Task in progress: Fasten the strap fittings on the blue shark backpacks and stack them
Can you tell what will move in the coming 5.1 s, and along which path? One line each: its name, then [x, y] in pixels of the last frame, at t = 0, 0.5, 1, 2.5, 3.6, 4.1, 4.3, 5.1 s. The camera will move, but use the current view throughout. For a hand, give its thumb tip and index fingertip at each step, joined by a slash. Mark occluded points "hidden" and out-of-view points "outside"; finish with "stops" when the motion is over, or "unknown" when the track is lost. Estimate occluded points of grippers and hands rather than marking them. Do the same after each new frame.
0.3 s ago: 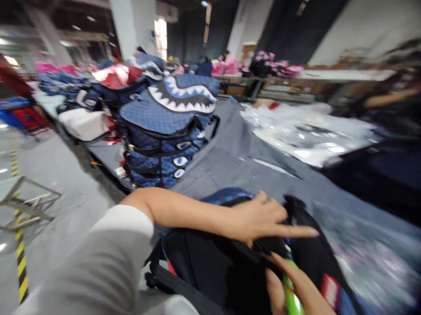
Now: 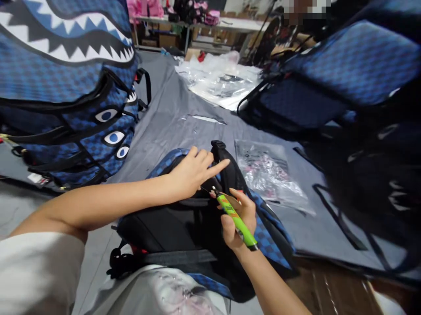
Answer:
green pen-shaped tool: [236, 220] [229, 197] [229, 196] [225, 194] [224, 195] [220, 194] [210, 194] [205, 208]
blue checkered shark backpack: [204, 223] [200, 217] [199, 214] [198, 212] [202, 212] [203, 217] [208, 220] [216, 225]
left hand: [203, 183]/[227, 158] [203, 180]/[223, 154] [205, 173]/[223, 154] [206, 172]/[222, 154] [207, 170]/[222, 155] [190, 175]/[209, 147] [184, 181]/[207, 147] [180, 170]/[209, 149]
right hand: [219, 210]/[227, 188] [214, 192]/[208, 186] [215, 195]/[211, 188] [213, 192]/[205, 188] [210, 188]/[209, 189] [207, 187]/[205, 186] [198, 189]/[195, 184] [195, 200]/[193, 197]

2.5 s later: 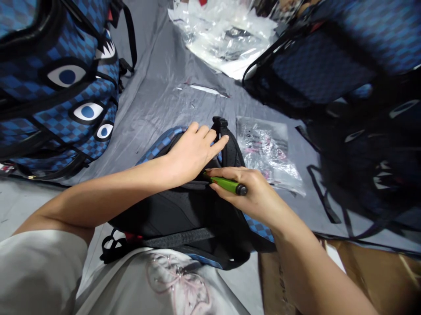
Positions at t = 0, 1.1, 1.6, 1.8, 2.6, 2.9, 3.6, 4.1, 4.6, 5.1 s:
green pen-shaped tool: [227, 185] [225, 186] [221, 185] [210, 186] [204, 202] [202, 191] [203, 185] [203, 191] [202, 185] [198, 183]
blue checkered shark backpack: [194, 203] [198, 203] [200, 209] [206, 212] [213, 215] [213, 217] [215, 217] [220, 220] [219, 221] [216, 219]
left hand: [204, 158]/[226, 136] [206, 156]/[225, 136] [186, 162]/[211, 126] [179, 170]/[208, 126] [174, 156]/[211, 129] [175, 156]/[212, 130] [173, 159]/[212, 127] [167, 158]/[207, 120] [167, 157]/[203, 121] [166, 155]/[201, 123]
right hand: [212, 183]/[204, 177] [210, 177]/[208, 178] [206, 177]/[203, 175] [196, 180]/[192, 174] [192, 194]/[189, 190] [192, 186]/[191, 181] [191, 181]/[191, 174] [191, 188]/[191, 176] [190, 183]/[183, 172] [189, 181]/[181, 171]

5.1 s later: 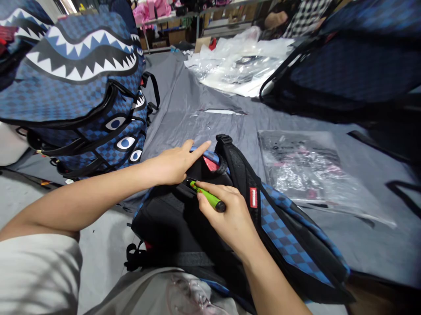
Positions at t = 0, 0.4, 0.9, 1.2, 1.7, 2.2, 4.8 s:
green pen-shaped tool: [208, 196] [210, 196] [208, 195] [205, 195] [208, 195] [206, 193] outside
blue checkered shark backpack: [232, 236] [231, 234] [229, 233] [229, 232] [231, 230] [227, 229] [216, 232]
right hand: [199, 194]/[192, 185] [200, 193]/[194, 184] [200, 193]/[193, 185] [199, 193]/[192, 184] [200, 192]/[193, 184] [200, 191]/[193, 184] [385, 212]/[383, 216]

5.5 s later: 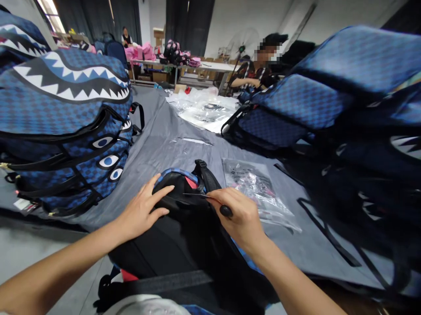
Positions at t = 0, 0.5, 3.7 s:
green pen-shaped tool: [226, 211] [208, 208] hidden
blue checkered shark backpack: [191, 249] [181, 246] [214, 118]
small black and red card: [195, 195] [182, 199] hidden
left hand: [165, 206]/[170, 186] [162, 210]/[165, 201] [174, 171]/[221, 160]
right hand: [213, 198]/[207, 201] [199, 198]/[193, 201] [225, 200]/[217, 192]

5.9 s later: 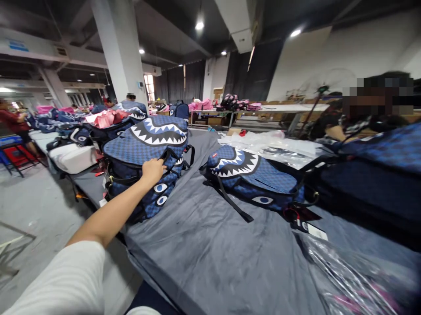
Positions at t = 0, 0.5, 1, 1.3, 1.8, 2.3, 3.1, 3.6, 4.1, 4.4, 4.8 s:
green pen-shaped tool: hidden hidden outside [291, 304] [225, 276] outside outside outside outside [313, 314] [316, 306]
blue checkered shark backpack: [148, 147] [167, 153] [203, 268] [204, 278] [207, 271] [214, 268] [220, 270] [216, 259] stops
left hand: [163, 167]/[160, 167] [87, 78]/[118, 102] [152, 227]/[151, 211] outside/[193, 275] outside outside [264, 286]/[261, 265] [262, 291]/[258, 277] stops

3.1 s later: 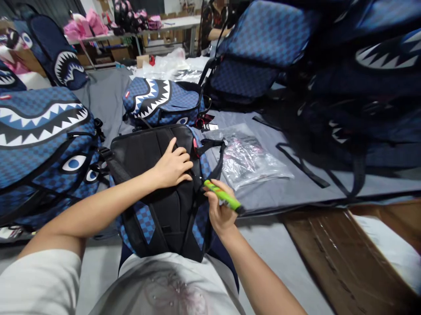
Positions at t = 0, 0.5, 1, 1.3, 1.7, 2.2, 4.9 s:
green pen-shaped tool: [222, 196] [217, 181] [213, 180] [214, 173] [215, 168] [212, 171] [171, 234]
blue checkered shark backpack: [163, 191] [158, 188] [158, 190] [158, 188] [159, 188] [158, 187] [181, 237]
left hand: [192, 178]/[188, 168] [192, 182]/[188, 176] [191, 181]/[188, 175] [192, 181]/[188, 175] [192, 181]/[187, 175] [192, 182]/[187, 175] [144, 202]/[155, 174]
right hand: [207, 191]/[209, 181] [203, 175]/[202, 178] [200, 174]/[201, 178] [201, 170]/[201, 175] [200, 167]/[201, 173] [200, 168]/[200, 173] [162, 232]/[156, 222]

